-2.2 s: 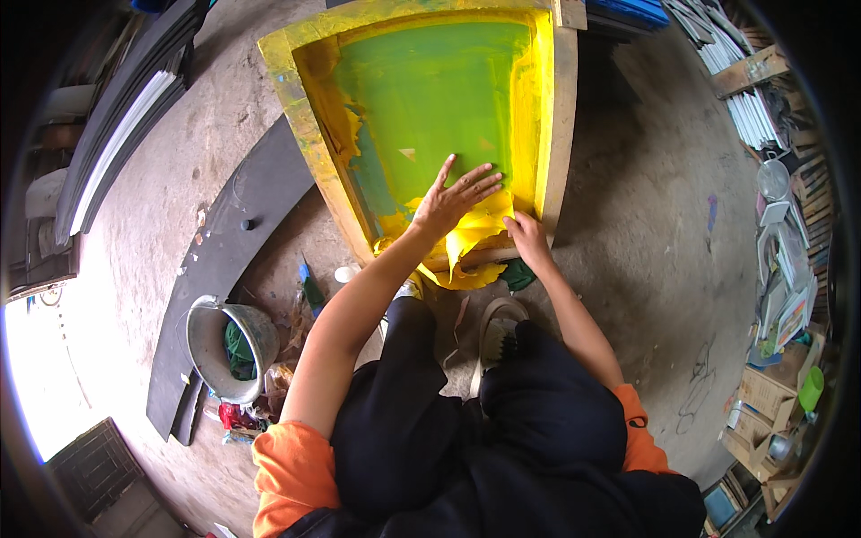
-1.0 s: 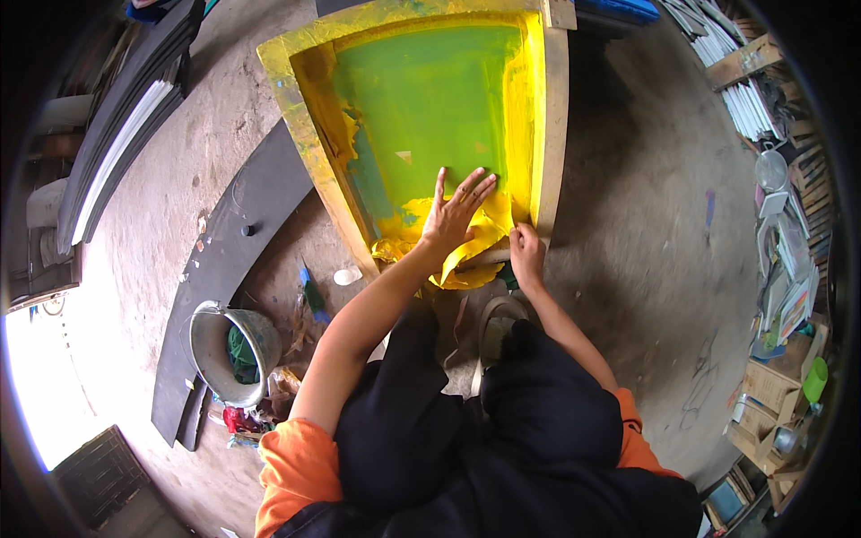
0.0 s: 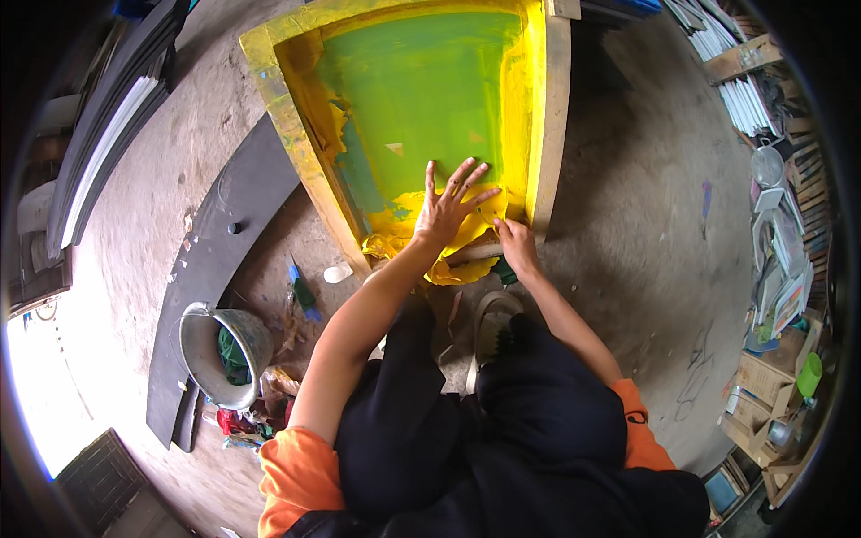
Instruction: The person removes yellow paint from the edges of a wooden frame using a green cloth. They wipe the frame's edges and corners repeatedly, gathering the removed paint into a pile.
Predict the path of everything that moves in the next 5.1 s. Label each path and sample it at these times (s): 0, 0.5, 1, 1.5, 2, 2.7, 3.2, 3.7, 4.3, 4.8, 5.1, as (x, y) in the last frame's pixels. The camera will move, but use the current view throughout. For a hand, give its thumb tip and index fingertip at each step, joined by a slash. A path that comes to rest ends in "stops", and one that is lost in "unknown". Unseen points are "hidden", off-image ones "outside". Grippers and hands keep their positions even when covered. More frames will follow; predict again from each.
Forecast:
peeled strip of dried yellow paint: (464, 239) (466, 237) (479, 231) (473, 236) (474, 235) (463, 239) (466, 244) (468, 244) (434, 245) (466, 243) (434, 241)
left hand: (463, 211)/(499, 190) (461, 207)/(500, 190) (476, 235)/(472, 214) (460, 236)/(464, 228) (458, 247)/(457, 233) (448, 248)/(452, 242) (450, 236)/(475, 211) (455, 247)/(476, 210) (381, 238)/(384, 228) (329, 209)/(313, 207) (328, 184)/(333, 188)
right hand: (496, 221)/(503, 234) (494, 235)/(502, 241) (499, 201)/(501, 206) (502, 196)/(500, 207) (502, 197)/(500, 208) (483, 206)/(497, 232) (487, 216)/(493, 217) (487, 230)/(492, 235) (461, 209)/(466, 208) (399, 250)/(401, 238) (439, 206)/(434, 197)

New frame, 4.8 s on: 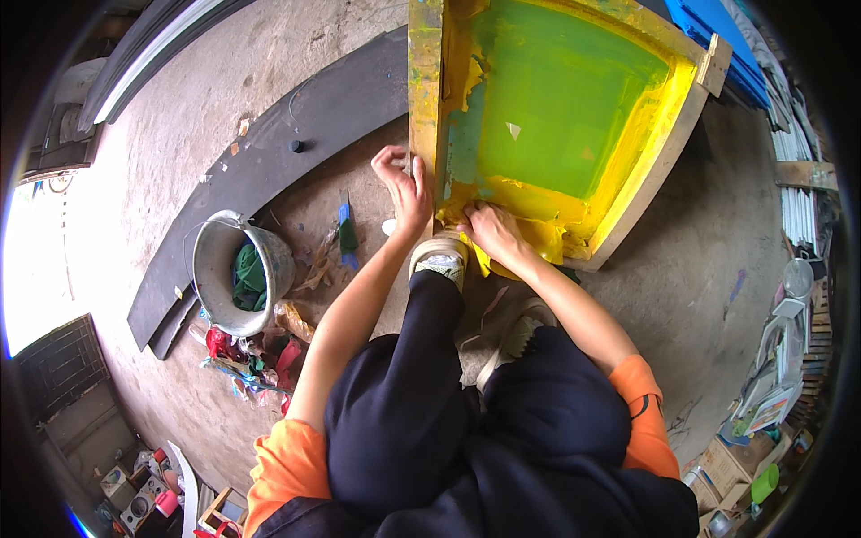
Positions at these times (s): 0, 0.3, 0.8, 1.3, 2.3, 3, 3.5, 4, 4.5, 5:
peeled strip of dried yellow paint: (530, 242) (504, 229) (569, 235) (523, 237) (592, 238) (565, 256) (700, 248) (694, 175) (669, 44) (633, 131)
wide flap of dried yellow paint: hidden hidden hidden hidden (561, 212) (561, 212) (566, 229) (529, 230) stops
left hand: (416, 159)/(399, 151) (425, 134)/(424, 140) (430, 133)/(427, 145) (430, 133)/(427, 142) (427, 141)/(399, 129) (533, 237)/(555, 208) (537, 215)/(547, 200) (534, 194)/(540, 159) unknown
right hand: (463, 225)/(469, 214) (521, 198)/(518, 188) (604, 234)/(603, 232) (514, 193)/(513, 190) (608, 226)/(612, 205) (557, 247)/(571, 241) (715, 235)/(713, 233) (719, 178)/(714, 177) (710, 84)/(700, 86) (663, 155)/(686, 130)

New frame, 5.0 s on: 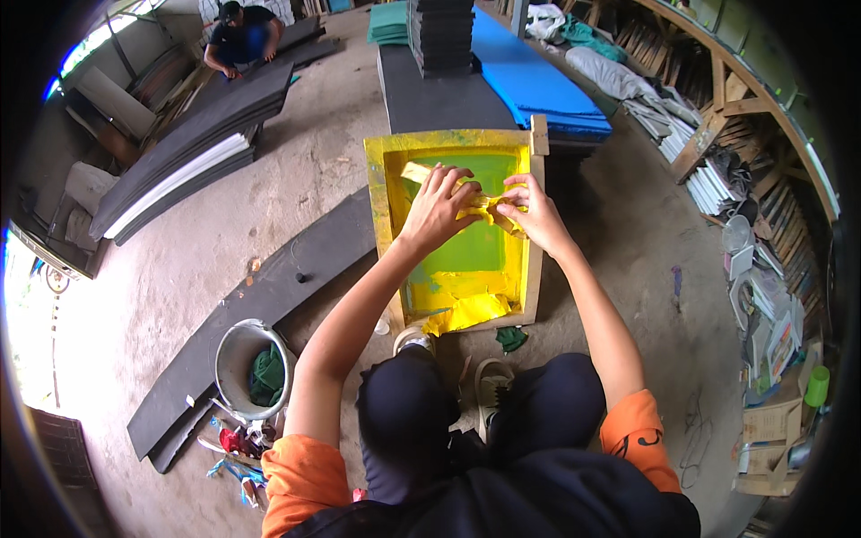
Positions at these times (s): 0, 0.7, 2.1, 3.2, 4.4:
peeled strip of dried yellow paint: (482, 204) (267, 277) (273, 439) stops
wide flap of dried yellow paint: (471, 312) (471, 312) (471, 312) (490, 314) (476, 316)
left hand: (477, 216)/(476, 185) (268, 294)/(254, 286) (458, 320)/(458, 308) (480, 314)/(485, 301) (472, 316)/(477, 283)
right hand: (499, 207)/(509, 187) (293, 260)/(284, 252) (501, 292)/(502, 289) (497, 309)/(495, 313) (493, 303)/(491, 300)

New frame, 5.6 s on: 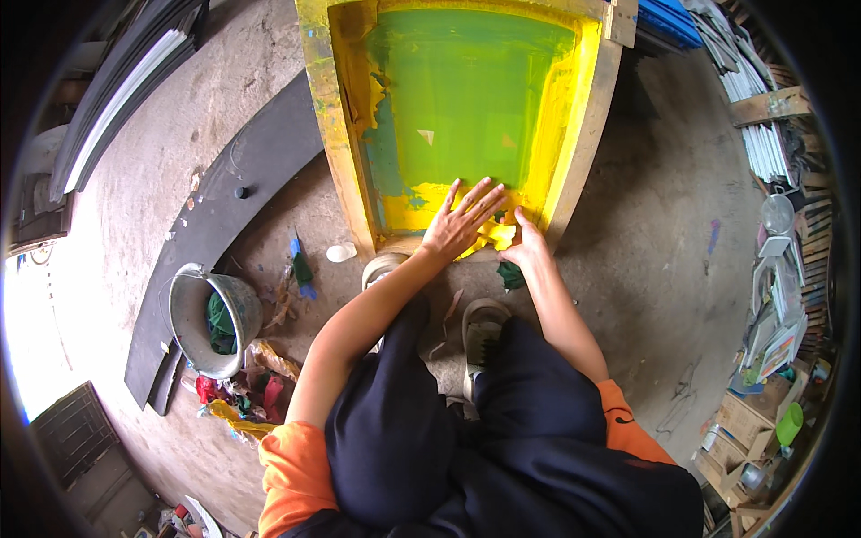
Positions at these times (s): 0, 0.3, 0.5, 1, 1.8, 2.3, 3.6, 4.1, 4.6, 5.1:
wide flap of dried yellow paint: (492, 235) (491, 232) (491, 231) (503, 230) (457, 246) (458, 242) (456, 244) (455, 242) stops
left hand: (479, 231)/(506, 197) (476, 237)/(508, 196) (478, 235)/(507, 195) (488, 232)/(505, 204) (433, 225)/(438, 203) (432, 218)/(435, 182) (438, 225)/(432, 191) stops
right hand: (518, 209)/(502, 210) (524, 219)/(513, 215) (524, 225)/(516, 216) (538, 232)/(531, 236) (488, 211)/(497, 231) (486, 225)/(492, 238) (473, 214)/(463, 201) (481, 209)/(472, 206) (479, 213)/(475, 212) (471, 207)/(470, 212)

